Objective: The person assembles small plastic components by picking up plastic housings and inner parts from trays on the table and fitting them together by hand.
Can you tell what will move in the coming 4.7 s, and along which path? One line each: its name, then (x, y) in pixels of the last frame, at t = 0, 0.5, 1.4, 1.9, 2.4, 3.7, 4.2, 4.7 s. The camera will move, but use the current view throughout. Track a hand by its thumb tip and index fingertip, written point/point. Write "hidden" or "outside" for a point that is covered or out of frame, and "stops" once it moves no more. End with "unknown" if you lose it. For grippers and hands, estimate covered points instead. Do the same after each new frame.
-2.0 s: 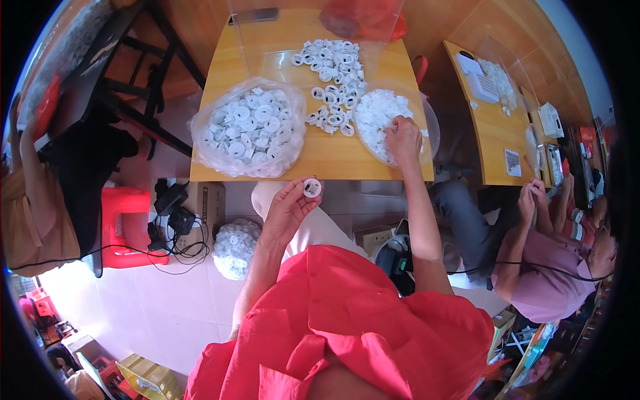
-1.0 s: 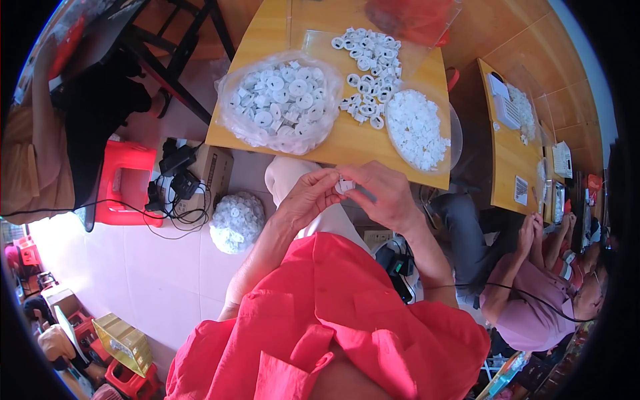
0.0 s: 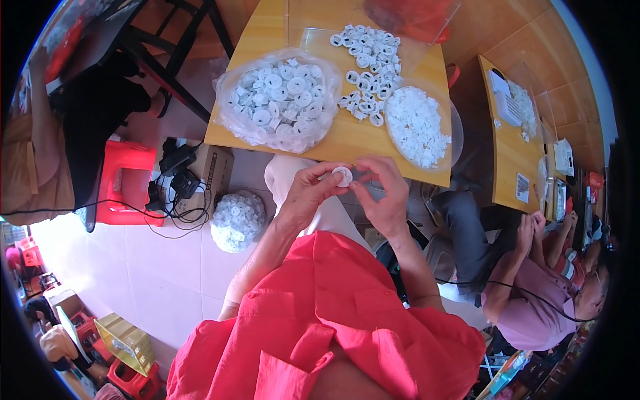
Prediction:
white round plastic housing: (342, 177) (344, 177) (343, 179) (294, 110) hidden hidden hidden hidden
small white plastic insert: (342, 177) (344, 176) (343, 178) (294, 110) hidden hidden hidden hidden
small white plastic insert: hidden hidden hidden hidden hidden (417, 131) (378, 162) (359, 171)
left hand: (340, 175)/(348, 165) (344, 180)/(350, 167) (343, 180)/(348, 172) (291, 118)/(293, 101) (364, 122)/(362, 114) (348, 175)/(344, 150) (347, 184)/(345, 159) (345, 179)/(340, 150)
right hand: (356, 183)/(359, 163) (350, 180)/(354, 176) (350, 182)/(354, 180) (354, 177)/(359, 169) (382, 174)/(383, 170) (417, 133)/(419, 129) (384, 162)/(382, 150) (366, 172)/(366, 158)

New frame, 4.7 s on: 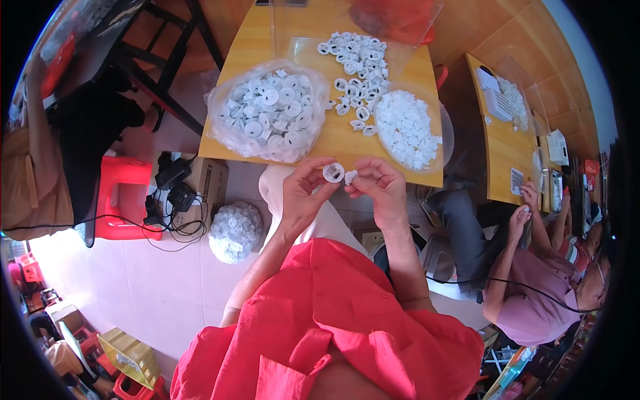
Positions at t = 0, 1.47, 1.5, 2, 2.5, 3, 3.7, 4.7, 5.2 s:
small white plastic insert: (350, 177) (340, 180) (340, 180) (340, 181) (341, 182) (338, 179) (333, 183) stops
left hand: (337, 185)/(331, 157) (334, 188)/(338, 171) (334, 188)/(338, 171) (334, 187)/(338, 174) (334, 187)/(339, 175) (335, 186)/(335, 171) (332, 189)/(330, 173) (330, 184)/(331, 175) (321, 175)/(323, 168)
right hand: (357, 178)/(357, 164) (347, 182)/(348, 176) (347, 182)/(347, 176) (347, 183)/(348, 177) (348, 184)/(351, 178) (345, 180)/(351, 177) (338, 185)/(340, 180) (336, 185)/(338, 181) (337, 182)/(339, 175)

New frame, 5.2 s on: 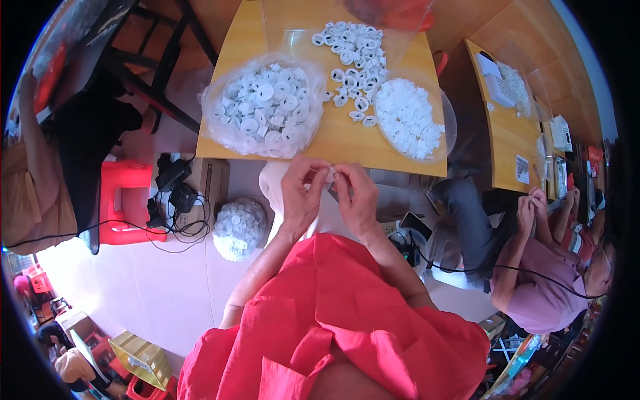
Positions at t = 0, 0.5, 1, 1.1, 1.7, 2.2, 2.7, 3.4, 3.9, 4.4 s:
white round plastic housing: (356, 116) (356, 116) (355, 117) (352, 117) (342, 155) (340, 173) (339, 172) (342, 177) (343, 191) (341, 186)
small white plastic insert: hidden hidden hidden hidden hidden (389, 137) (365, 162) (356, 174) (345, 189) (341, 186)
left hand: (321, 169)/(322, 163) (325, 124)/(323, 110) (354, 122)/(356, 113) (351, 124)/(354, 115) (341, 163)/(344, 145) (339, 184)/(339, 159) (338, 184)/(336, 159) (340, 189)/(339, 161) (330, 181)/(344, 178) (329, 178)/(341, 170)
right hand: (337, 176)/(339, 169) (381, 161)/(380, 156) (417, 133)/(416, 129) (415, 124)/(415, 118) (415, 113)/(414, 109) (393, 140)/(389, 128) (369, 162)/(365, 153) (360, 184)/(363, 171) (354, 200)/(354, 190) (353, 192)/(341, 181)

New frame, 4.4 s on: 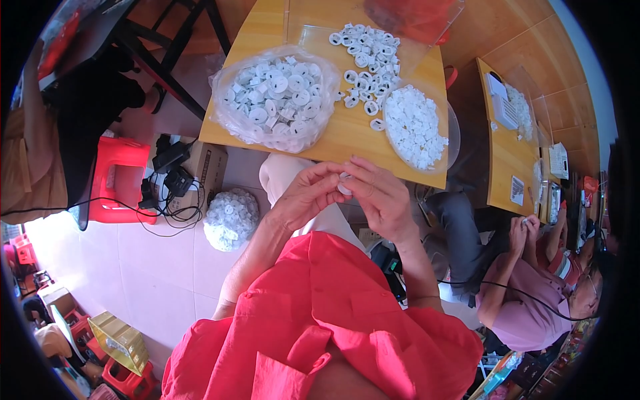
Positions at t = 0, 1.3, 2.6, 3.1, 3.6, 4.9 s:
white round plastic housing: (346, 185) (346, 180) (337, 154) hidden hidden hidden
small white plastic insert: (346, 185) (346, 179) (335, 154) hidden hidden hidden
white round plastic housing: (377, 125) (377, 125) (377, 125) (377, 125) (368, 122) (338, 169)
left hand: (334, 176)/(347, 170) (345, 182)/(351, 173) (324, 154)/(332, 142) (324, 109)/(332, 92) (363, 125)/(364, 116) (327, 161)/(338, 158)
right hand: (357, 192)/(347, 180) (351, 182)/(355, 181) (345, 175)/(350, 166) (354, 184)/(355, 179) (385, 180)/(384, 175) (385, 164)/(384, 150)

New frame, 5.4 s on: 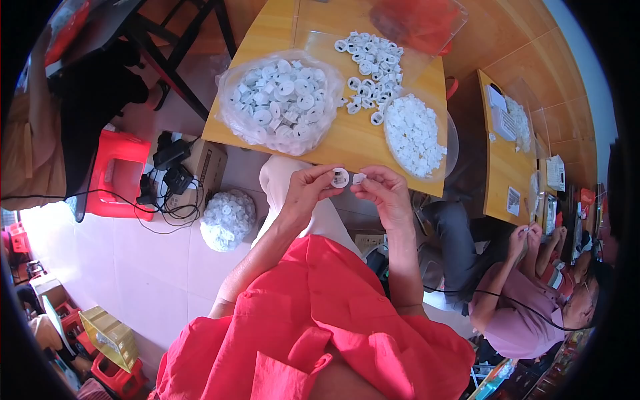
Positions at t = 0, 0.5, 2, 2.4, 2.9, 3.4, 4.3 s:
white round plastic housing: (340, 178) (340, 180) (347, 191) (345, 182) (343, 178) (342, 180) hidden
small white plastic insert: (359, 179) (354, 183) (348, 191) (345, 181) (343, 177) (341, 180) hidden
left hand: (330, 172)/(341, 166) (330, 173)/(341, 168) (340, 189)/(354, 178) (344, 182)/(350, 174) (342, 179)/(344, 170) (338, 179)/(340, 173) (334, 116)/(341, 103)
right hand: (365, 180)/(362, 170) (363, 187)/(360, 178) (356, 200)/(354, 194) (349, 190)/(357, 176) (348, 182)/(350, 176) (345, 180)/(348, 179) (367, 180)/(367, 175)

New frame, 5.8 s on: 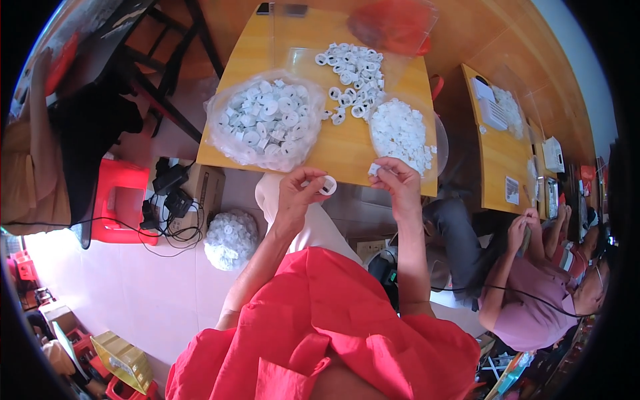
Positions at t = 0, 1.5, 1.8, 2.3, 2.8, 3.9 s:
white round plastic housing: (327, 185) (332, 190) (331, 191) (331, 197) stops
small white plastic insert: (375, 170) (335, 189) (334, 191) (333, 198) stops
left hand: (321, 179)/(323, 173) (320, 182)/(332, 177) (319, 184)/(331, 178) (323, 186)/(334, 182) (325, 187)/(337, 186) (330, 188)/(339, 185)
right hand: (380, 170)/(377, 161) (343, 192)/(342, 184) (341, 194)/(339, 185) (341, 199)/(338, 191) (344, 198)/(341, 193) (342, 196)/(345, 192)

